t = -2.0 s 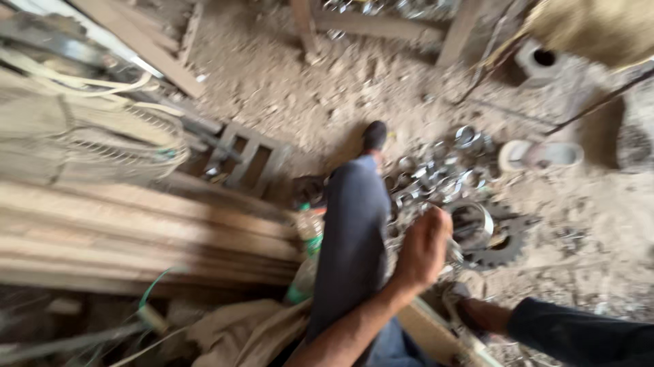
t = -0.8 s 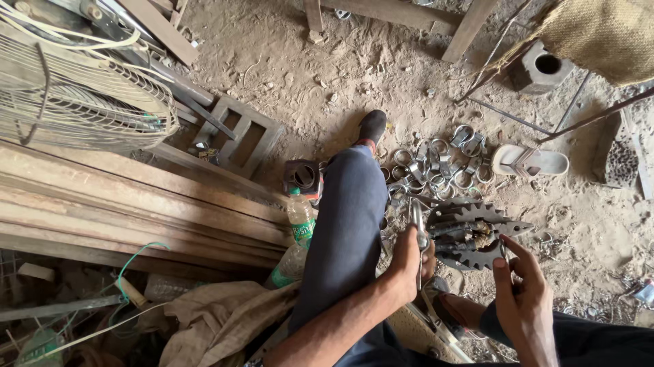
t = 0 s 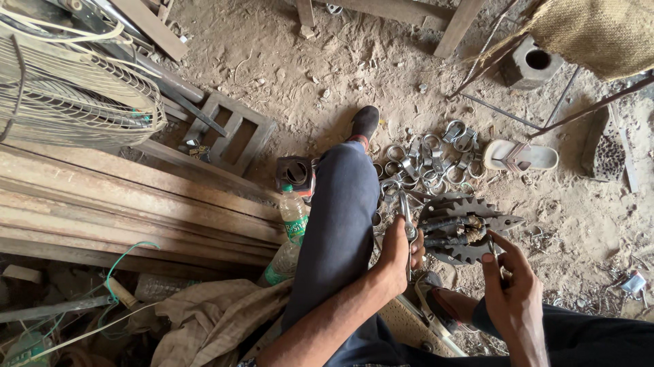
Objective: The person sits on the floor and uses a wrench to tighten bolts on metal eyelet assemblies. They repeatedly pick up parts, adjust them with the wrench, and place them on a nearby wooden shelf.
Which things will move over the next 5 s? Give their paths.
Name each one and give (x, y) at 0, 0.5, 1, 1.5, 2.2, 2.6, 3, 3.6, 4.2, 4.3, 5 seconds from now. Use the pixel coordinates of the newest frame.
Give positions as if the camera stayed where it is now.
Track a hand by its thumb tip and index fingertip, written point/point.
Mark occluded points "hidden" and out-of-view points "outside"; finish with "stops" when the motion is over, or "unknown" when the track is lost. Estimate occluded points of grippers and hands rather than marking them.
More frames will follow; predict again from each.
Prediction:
shiny metal eye bolt: (409, 226) (408, 224) (409, 227) (409, 228) (414, 227) (414, 226) (421, 224) (436, 230) (431, 228) stops
dark open-ended wrench: (496, 257) (494, 255) (491, 254) (486, 255) (485, 252) (484, 252) (521, 247) (508, 267) (486, 257) stops
left hand: (403, 221)/(416, 237) (402, 222)/(415, 232) (403, 223)/(416, 234) (404, 224)/(418, 236) (410, 226)/(422, 235) (408, 225)/(422, 236) (408, 214)/(416, 222) (441, 224)/(433, 228) (446, 234)/(429, 235) stops
right hand: (488, 254)/(494, 234) (490, 254)/(495, 235) (487, 255)/(492, 235) (480, 256)/(487, 234) (477, 254)/(485, 232) (476, 254)/(484, 232) (521, 251)/(505, 246) (496, 257)/(496, 253) (479, 259)/(491, 233) (480, 262)/(487, 234) (473, 262)/(490, 234)

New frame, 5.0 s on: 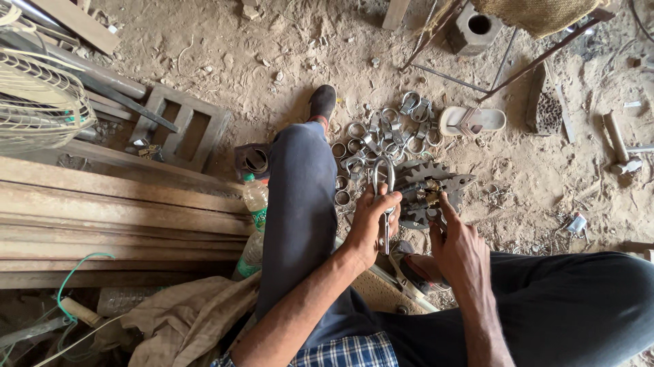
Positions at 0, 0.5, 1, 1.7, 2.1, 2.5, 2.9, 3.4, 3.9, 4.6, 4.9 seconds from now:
shiny metal eye bolt: (385, 193) (342, 179) (378, 194) (348, 190) (359, 191) (362, 184) (380, 198) (378, 191) (387, 199) (395, 208) (395, 207)
dark open-ended wrench: (441, 216) (506, 210) (439, 209) (525, 232) (518, 234) (511, 237) (503, 240) (568, 224) (488, 204) (440, 228) (440, 227)
left hand: (398, 196)/(384, 198) (359, 178)/(357, 178) (391, 199)/(383, 191) (366, 195)/(378, 176) (372, 194)/(377, 169) (379, 190)/(367, 185) (398, 213)/(383, 200) (391, 208)/(376, 192) (389, 197)/(391, 197) (387, 199)/(394, 215) (387, 201)/(393, 213)
right hand: (433, 222)/(445, 193) (485, 213)/(480, 207) (442, 227)/(433, 201) (509, 226)/(498, 203) outside outside (514, 249)/(511, 217) (549, 231)/(552, 201) (482, 217)/(478, 198) (436, 232)/(439, 223) (436, 232)/(438, 224)

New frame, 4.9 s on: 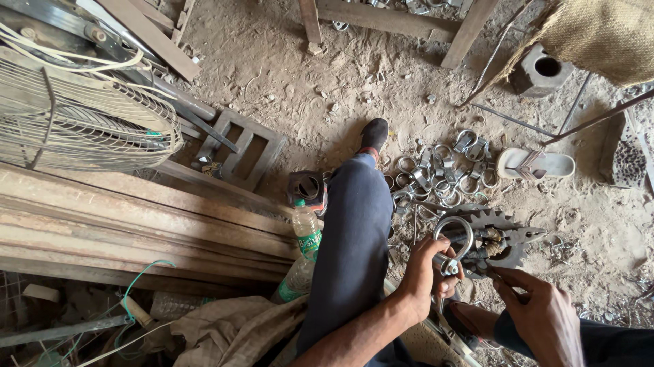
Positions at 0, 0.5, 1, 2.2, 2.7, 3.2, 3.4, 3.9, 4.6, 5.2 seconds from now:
shiny metal eye bolt: (452, 251) (434, 241) (406, 232) (438, 245) (438, 240) (434, 244) (434, 238) stops
dark open-ended wrench: (501, 278) (499, 279) (554, 254) (515, 233) (508, 236) (501, 238) (504, 240) (513, 245) stops
left hand: (444, 243)/(449, 257) (424, 231)/(436, 244) (413, 231)/(409, 230) (440, 241)/(434, 246) (441, 242)/(435, 244) (439, 245)/(432, 246) (438, 239)/(431, 237) (437, 240)/(434, 241) stops
right hand: (496, 284)/(498, 274) (496, 284)/(499, 273) (559, 256)/(562, 247) (512, 230)/(510, 226) (513, 211)/(513, 210) (509, 227)/(505, 227) (511, 235)/(508, 230) (508, 245)/(516, 242) stops

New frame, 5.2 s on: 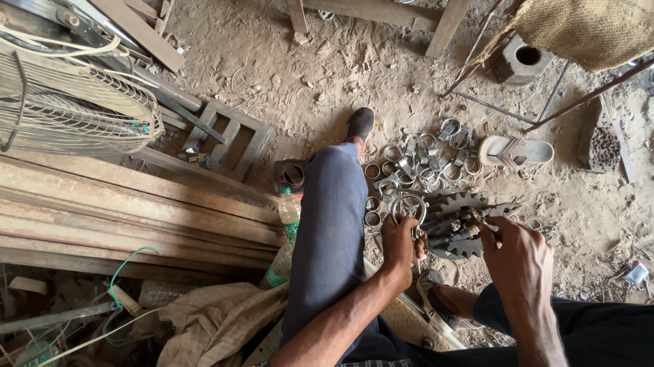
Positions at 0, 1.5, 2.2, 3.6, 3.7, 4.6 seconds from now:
dark open-ended wrench: (488, 227) (488, 228) (491, 231) (497, 247) stops
right hand: (484, 228)/(491, 224) (491, 230)/(493, 227) (488, 228)/(488, 221) (501, 249)/(505, 244) stops

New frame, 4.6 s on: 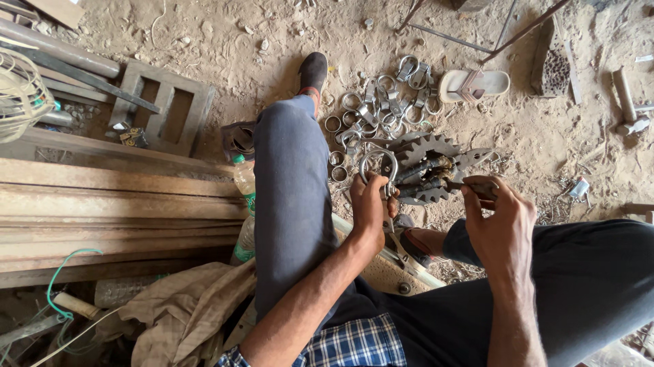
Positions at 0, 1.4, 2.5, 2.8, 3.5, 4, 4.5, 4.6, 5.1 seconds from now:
shiny metal eye bolt: (382, 177) (406, 174) (387, 167) (389, 165) (387, 170) (387, 170) (405, 171) (403, 171) (399, 173)
dark open-ended wrench: (466, 187) (461, 156) (488, 142) (495, 144) outside (468, 158) (442, 189) (438, 194) (431, 198)
left hand: (383, 181)/(378, 181) (408, 182)/(401, 182) (391, 172)/(386, 173) (395, 171)/(389, 170) (405, 176)/(386, 173) (412, 177)/(395, 171) (402, 170)/(407, 175) (412, 175)/(410, 170) (412, 181)/(402, 177)
right hand: (467, 189)/(469, 180) (454, 165)/(456, 159) (476, 150)/(500, 136) (480, 151)/(494, 142) outside (468, 163)/(459, 165) (419, 195)/(430, 197) (419, 198)/(430, 203) (412, 203)/(416, 198)

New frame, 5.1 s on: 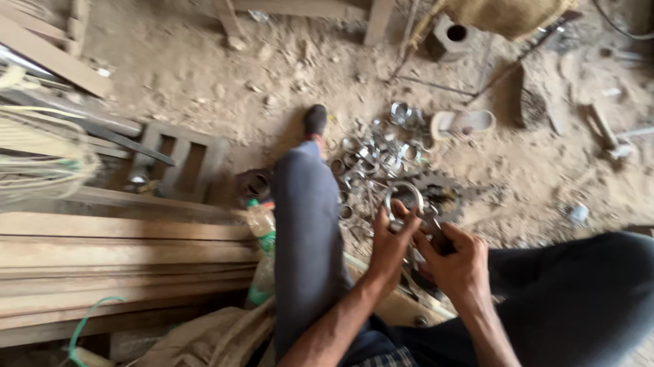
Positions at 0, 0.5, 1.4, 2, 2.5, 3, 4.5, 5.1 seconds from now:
shiny metal eye bolt: (404, 209) (400, 212) (385, 213) (385, 211) (380, 204) (362, 198) (404, 218) (433, 235)
dark open-ended wrench: (436, 230) (435, 232) (449, 197) (513, 153) (482, 186) (453, 217) (450, 219) (480, 232)
left hand: (417, 216)/(407, 213) (417, 211)/(408, 215) (406, 214)/(395, 196) (402, 213)/(390, 206) (397, 207)/(388, 207) (379, 207)/(372, 209) (422, 217)/(404, 208) (440, 249)/(437, 218)
right hand: (419, 236)/(422, 232) (414, 241)/(419, 236) (451, 199)/(448, 194) (525, 173)/(519, 175) (578, 209)/(589, 196) (463, 233)/(463, 210) (455, 239)/(453, 213) (469, 232)/(454, 241)

